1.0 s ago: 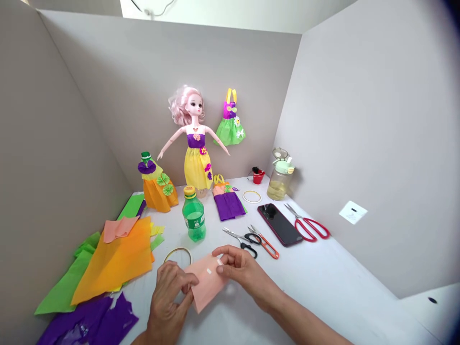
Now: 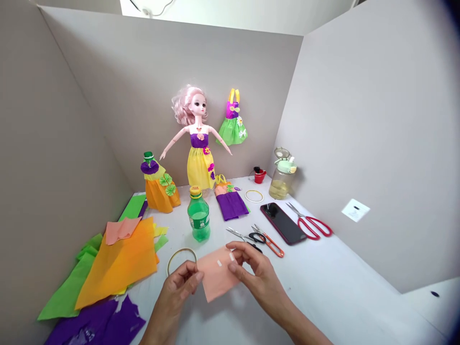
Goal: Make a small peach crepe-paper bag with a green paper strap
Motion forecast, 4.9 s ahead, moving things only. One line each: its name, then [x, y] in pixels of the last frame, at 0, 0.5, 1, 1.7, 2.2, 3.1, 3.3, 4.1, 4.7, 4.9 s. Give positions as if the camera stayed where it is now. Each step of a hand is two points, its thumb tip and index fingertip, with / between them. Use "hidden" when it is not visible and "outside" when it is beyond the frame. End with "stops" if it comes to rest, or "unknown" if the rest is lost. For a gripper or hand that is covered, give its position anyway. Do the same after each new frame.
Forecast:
peach crepe-paper square: [218, 273] [220, 270] [215, 270] [223, 271] [219, 275] [211, 279] [209, 276] [233, 279] [215, 305] [217, 304]
left hand: [204, 271]/[197, 283] [207, 272]/[199, 284] [203, 271]/[198, 276] [210, 277]/[205, 285] [204, 270]/[201, 256] [210, 274]/[209, 268] [207, 273]/[204, 267] [205, 271]/[198, 262] [212, 279]/[209, 266] [211, 277]/[209, 265]
right hand: [230, 263]/[227, 249] [232, 259]/[228, 247] [240, 245]/[233, 243] [233, 256]/[223, 261] [229, 264]/[226, 269] [221, 274]/[224, 278] [220, 279]/[223, 280] [228, 260]/[233, 266] [224, 267]/[223, 256] [221, 281]/[219, 268]

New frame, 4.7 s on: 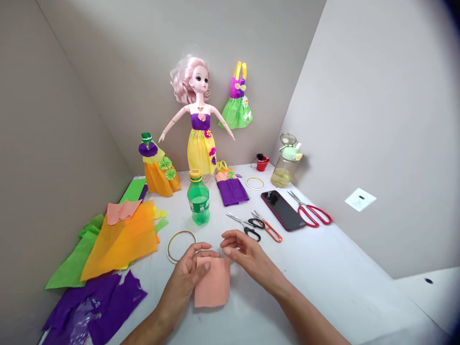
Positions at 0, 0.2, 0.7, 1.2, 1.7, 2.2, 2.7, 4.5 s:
peach crepe-paper square: [213, 282] [215, 281] [223, 285] stops
large orange crepe-paper sheet: [123, 239] [123, 239] [123, 239] [123, 239] [123, 239] [113, 240] [128, 228] [127, 223]
left hand: [211, 259]/[208, 247] [210, 257]/[208, 246] [209, 268]/[212, 250] [185, 258]/[188, 259] [156, 238]/[155, 237] [138, 244]/[144, 235] [142, 228]/[135, 218] [105, 222]/[102, 220]
right hand: [223, 249]/[223, 239] [219, 261]/[218, 250] [232, 264]/[223, 254] [228, 249]/[227, 247] [240, 242]/[239, 241] [252, 219]/[252, 221] [252, 221]/[252, 221] [247, 229]/[245, 230]

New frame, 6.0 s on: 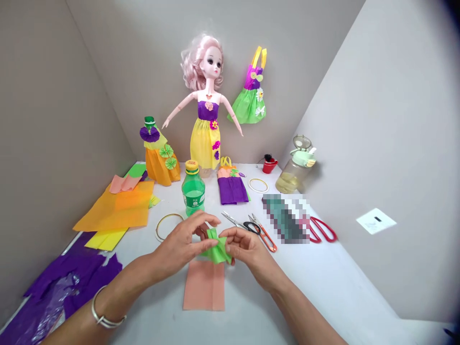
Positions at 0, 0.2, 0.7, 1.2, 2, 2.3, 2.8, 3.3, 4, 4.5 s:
green crepe-paper strip: [218, 248] [219, 245] [222, 238] [209, 236] [254, 227] [286, 230] [262, 239] [257, 240] [257, 241] [249, 240]
green plastic bottle with yellow cap: [193, 191] [193, 191] [193, 191] [193, 191] [193, 191] [193, 191] [193, 191] [190, 180] stops
left hand: [217, 240]/[219, 228] [212, 238]/[216, 219] [211, 250]/[216, 226] [199, 223]/[197, 231] [201, 262]/[209, 245] [205, 251]/[212, 248] [192, 225]/[184, 216] [200, 202]/[193, 188] [193, 246]/[194, 236] [209, 264]/[217, 245]
right hand: [224, 247]/[219, 240] [230, 243]/[225, 239] [233, 237]/[229, 235] [232, 227]/[230, 229] [280, 205]/[280, 194] [314, 204]/[312, 191] [278, 212]/[273, 200] [269, 216]/[265, 204] [269, 217]/[263, 205] [256, 216]/[253, 204]

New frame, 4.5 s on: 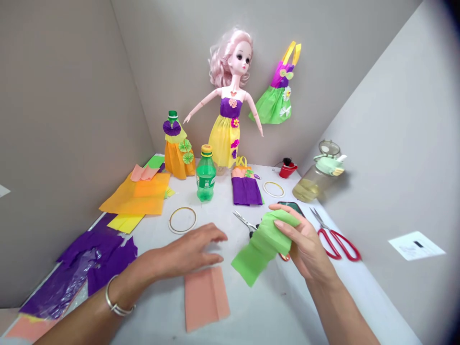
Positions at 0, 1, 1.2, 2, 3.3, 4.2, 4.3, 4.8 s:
green crepe-paper strip: [264, 244] [207, 237] [206, 236] [198, 239] [198, 239] [202, 239] [200, 237] [205, 240]
left hand: [220, 261]/[228, 243] [202, 230]/[199, 227] [192, 235]/[185, 230] [164, 231]/[163, 230] [168, 236]/[158, 237] [180, 237]/[195, 229] [194, 245]/[203, 226] [214, 222]/[211, 221]
right hand: [274, 220]/[270, 208] [239, 224]/[241, 216] [239, 228]/[241, 216] [248, 242]/[238, 244] [237, 238]/[239, 248] [242, 243]/[244, 245] [238, 241]/[241, 242] [229, 239]/[224, 220]

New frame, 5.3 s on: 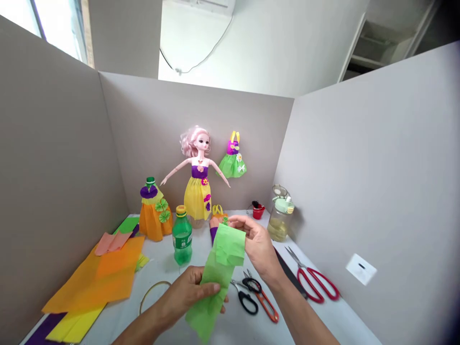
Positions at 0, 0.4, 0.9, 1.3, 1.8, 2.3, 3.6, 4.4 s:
green crepe-paper strip: [218, 272] [228, 259] [198, 273] [186, 271] [181, 265] [173, 260] [180, 267] [193, 268]
left hand: [222, 285]/[224, 290] [226, 281]/[235, 287] [200, 253]/[205, 257] [183, 237]/[190, 249] [184, 242]/[204, 233] [176, 236]/[197, 223] [187, 242]/[202, 237] [189, 261]/[207, 269]
right hand: [229, 236]/[228, 224] [244, 211]/[242, 208] [212, 262]/[197, 271] [203, 267]/[190, 274] [180, 314]/[175, 281] [182, 297]/[167, 289] [190, 286]/[183, 297] [205, 262]/[199, 265]

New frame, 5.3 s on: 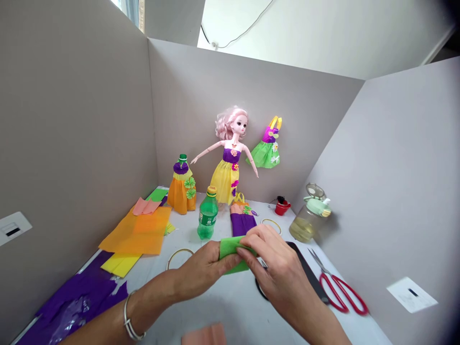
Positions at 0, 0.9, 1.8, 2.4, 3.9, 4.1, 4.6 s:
green crepe-paper strip: [233, 253] [241, 251] [237, 234] [236, 237] [236, 250] [232, 247] [227, 245]
black-handled scissors: [260, 286] [260, 286] [260, 286] [260, 286] [260, 286] [262, 262] [259, 258]
left hand: [247, 255]/[247, 272] [244, 257]/[247, 256] [229, 230]/[235, 225] [224, 227]/[232, 232] [237, 252]/[233, 255] [233, 249]/[230, 251] [228, 247]/[225, 252]
right hand: [246, 247]/[242, 254] [246, 239]/[251, 246] [244, 235]/[245, 235] [247, 230]/[245, 233] [258, 252]/[258, 261] [272, 279]/[262, 273] [265, 284]/[258, 271]

